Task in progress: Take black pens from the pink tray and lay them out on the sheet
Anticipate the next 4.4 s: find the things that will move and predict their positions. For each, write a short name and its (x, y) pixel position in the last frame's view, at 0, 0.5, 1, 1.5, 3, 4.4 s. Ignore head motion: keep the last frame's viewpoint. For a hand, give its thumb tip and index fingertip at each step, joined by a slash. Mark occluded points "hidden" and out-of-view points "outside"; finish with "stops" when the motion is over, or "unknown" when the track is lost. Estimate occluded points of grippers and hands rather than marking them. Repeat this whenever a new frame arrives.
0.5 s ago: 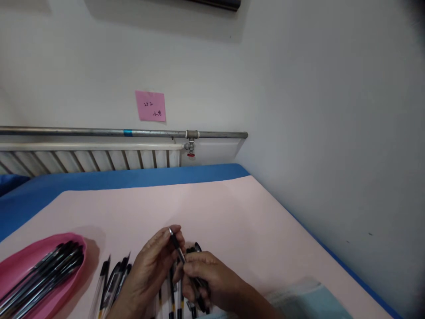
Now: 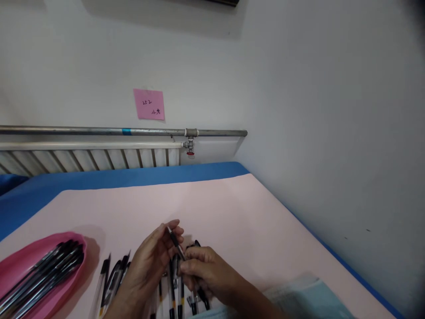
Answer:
black pen with clear barrel: (183, 259) (183, 260) (184, 260) (210, 249) (213, 272) (213, 272)
thin black ink refill: hidden hidden hidden (163, 243) (218, 250) (221, 249)
left hand: (167, 226)/(176, 223) (153, 222)/(153, 219) (167, 226)/(169, 229) (150, 224)/(149, 225) (183, 238)/(182, 237) (179, 231)/(191, 232)
right hand: (183, 265)/(186, 273) (183, 269)/(184, 275) (183, 267)/(185, 274) (206, 252)/(209, 256) (208, 260)/(212, 264) (216, 244)/(213, 243)

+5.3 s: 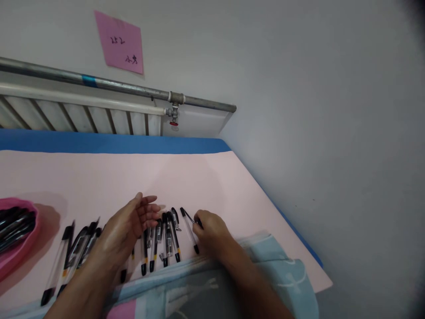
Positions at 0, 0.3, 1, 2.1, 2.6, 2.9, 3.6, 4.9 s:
black pen cap: (199, 222) (197, 226) (202, 230) (187, 224) stops
black pen with clear barrel: hidden hidden hidden hidden hidden hidden (111, 236) (146, 255)
black pen cap: hidden hidden hidden hidden hidden hidden (120, 193) (173, 290)
right hand: (197, 222)/(196, 223) (194, 226)/(193, 228) (200, 231)/(196, 231) (199, 225)/(191, 224) (192, 220)/(190, 222) (190, 223)/(189, 225) (184, 222)/(179, 226) (173, 280)/(158, 278)

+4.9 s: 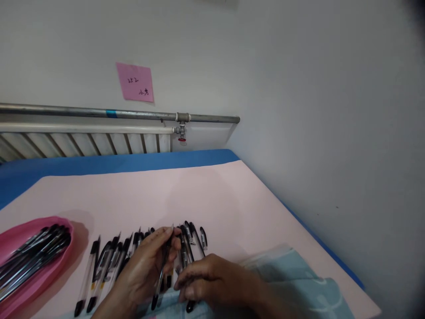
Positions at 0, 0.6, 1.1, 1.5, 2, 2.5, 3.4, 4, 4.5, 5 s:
black pen with clear barrel: (163, 269) (166, 266) (183, 260) (184, 263) (184, 263) (185, 263) (185, 258) stops
black pen cap: (191, 303) (202, 314) stops
left hand: (174, 228)/(179, 231) (170, 226)/(177, 227) (169, 226)/(178, 222) (169, 226)/(174, 227) (171, 227)/(173, 234) (170, 228)/(170, 238) (166, 227)/(173, 223) (167, 228)/(170, 226) (166, 228)/(172, 223) (164, 225)/(163, 230)
right hand: (190, 295)/(176, 293) (193, 261)/(189, 266) (185, 267)/(179, 275) (183, 271)/(183, 275) (180, 274)/(186, 270) (181, 272)/(187, 271) (185, 262)/(189, 271) (184, 263)/(187, 274) (185, 263)/(189, 272) (181, 270)/(188, 270)

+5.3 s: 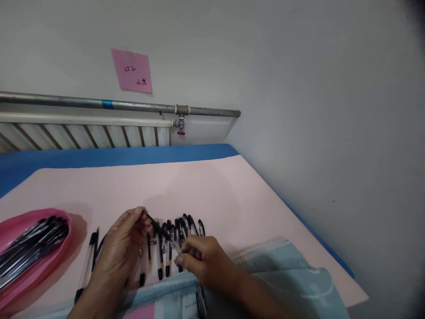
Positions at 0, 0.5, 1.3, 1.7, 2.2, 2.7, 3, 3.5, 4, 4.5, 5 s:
black pen with clear barrel: (180, 251) (182, 247) (182, 248) (187, 241) (185, 248) (204, 221) (212, 224) (205, 231) stops
thin black ink refill: (155, 223) (155, 217) (135, 211) (171, 228) (176, 229) (173, 230) (172, 229) (172, 230) (178, 235) (199, 222) (208, 231)
left hand: (145, 208)/(144, 211) (120, 205)/(118, 207) (133, 207)/(132, 208) (175, 225)/(171, 231) (178, 231)/(174, 235) (176, 225)/(176, 231) (175, 225)/(174, 231) (175, 225)/(174, 232) (178, 228)/(179, 235) (180, 230)/(181, 237) (181, 231)/(180, 239)
right hand: (179, 260)/(185, 262) (182, 255)/(188, 259) (184, 255)/(189, 258) (186, 249)/(189, 248) (184, 256)/(187, 255) (203, 226)/(203, 229) (214, 226)/(212, 226) (211, 232)/(208, 233) (194, 241)/(190, 246) (204, 235)/(205, 241) (211, 231)/(214, 242)

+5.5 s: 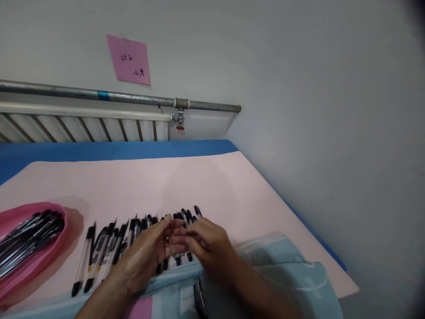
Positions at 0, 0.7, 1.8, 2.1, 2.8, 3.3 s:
black pen cap: (199, 297) (199, 297) (199, 297) (199, 297) (199, 294) (209, 220)
left hand: (172, 217)/(184, 223) (176, 222)/(186, 226) (179, 223)/(184, 231) (179, 223)/(184, 232) (180, 224)/(184, 233) (181, 225)/(182, 239)
right hand: (189, 237)/(184, 237) (179, 252)/(174, 249) (209, 227)/(209, 234) (206, 227)/(204, 232) (194, 282)/(190, 279) (211, 214)/(208, 215)

